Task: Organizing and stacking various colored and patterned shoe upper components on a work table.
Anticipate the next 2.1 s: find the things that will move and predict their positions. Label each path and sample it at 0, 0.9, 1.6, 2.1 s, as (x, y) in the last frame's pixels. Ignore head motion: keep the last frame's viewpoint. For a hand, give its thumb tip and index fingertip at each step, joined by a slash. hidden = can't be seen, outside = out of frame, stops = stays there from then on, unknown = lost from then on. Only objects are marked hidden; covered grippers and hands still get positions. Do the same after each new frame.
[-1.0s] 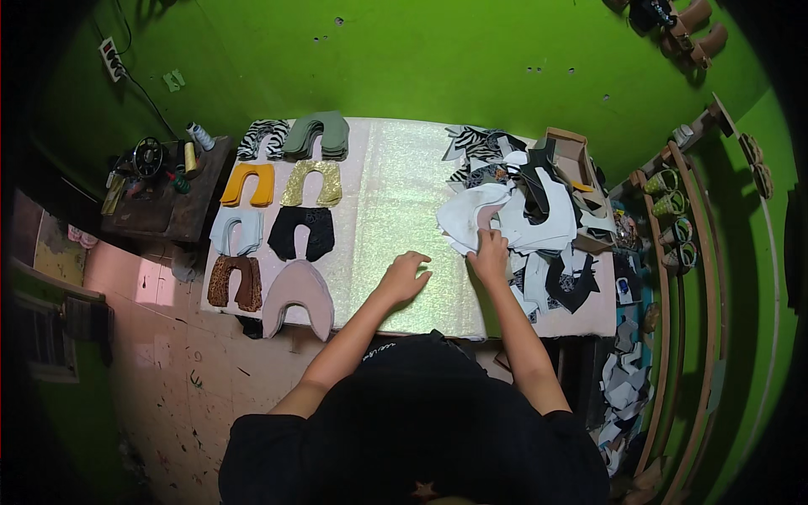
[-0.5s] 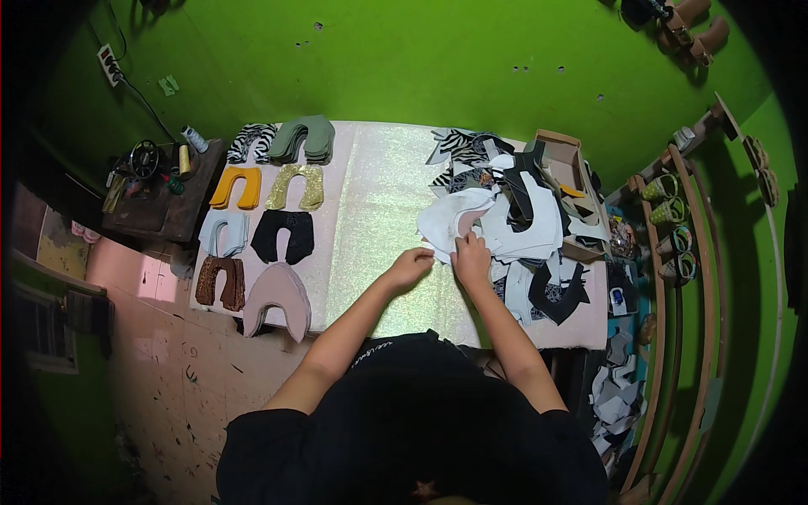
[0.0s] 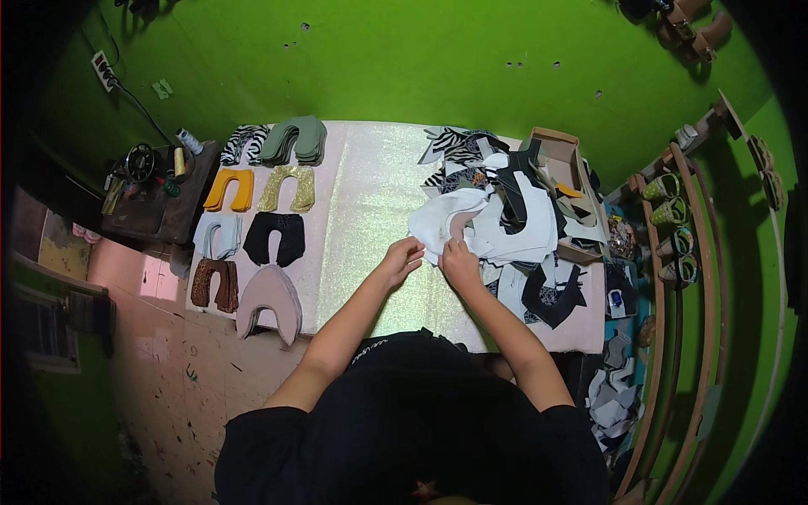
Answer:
pink shoe upper with white backing: (447, 218) (442, 217) (479, 203) (420, 223)
left hand: (418, 241)/(420, 240) (439, 268)/(445, 251) (443, 270)/(446, 240) (403, 220)/(410, 216)
right hand: (444, 256)/(448, 252) (464, 227)/(466, 232) (502, 198)/(499, 204) (460, 220)/(460, 219)

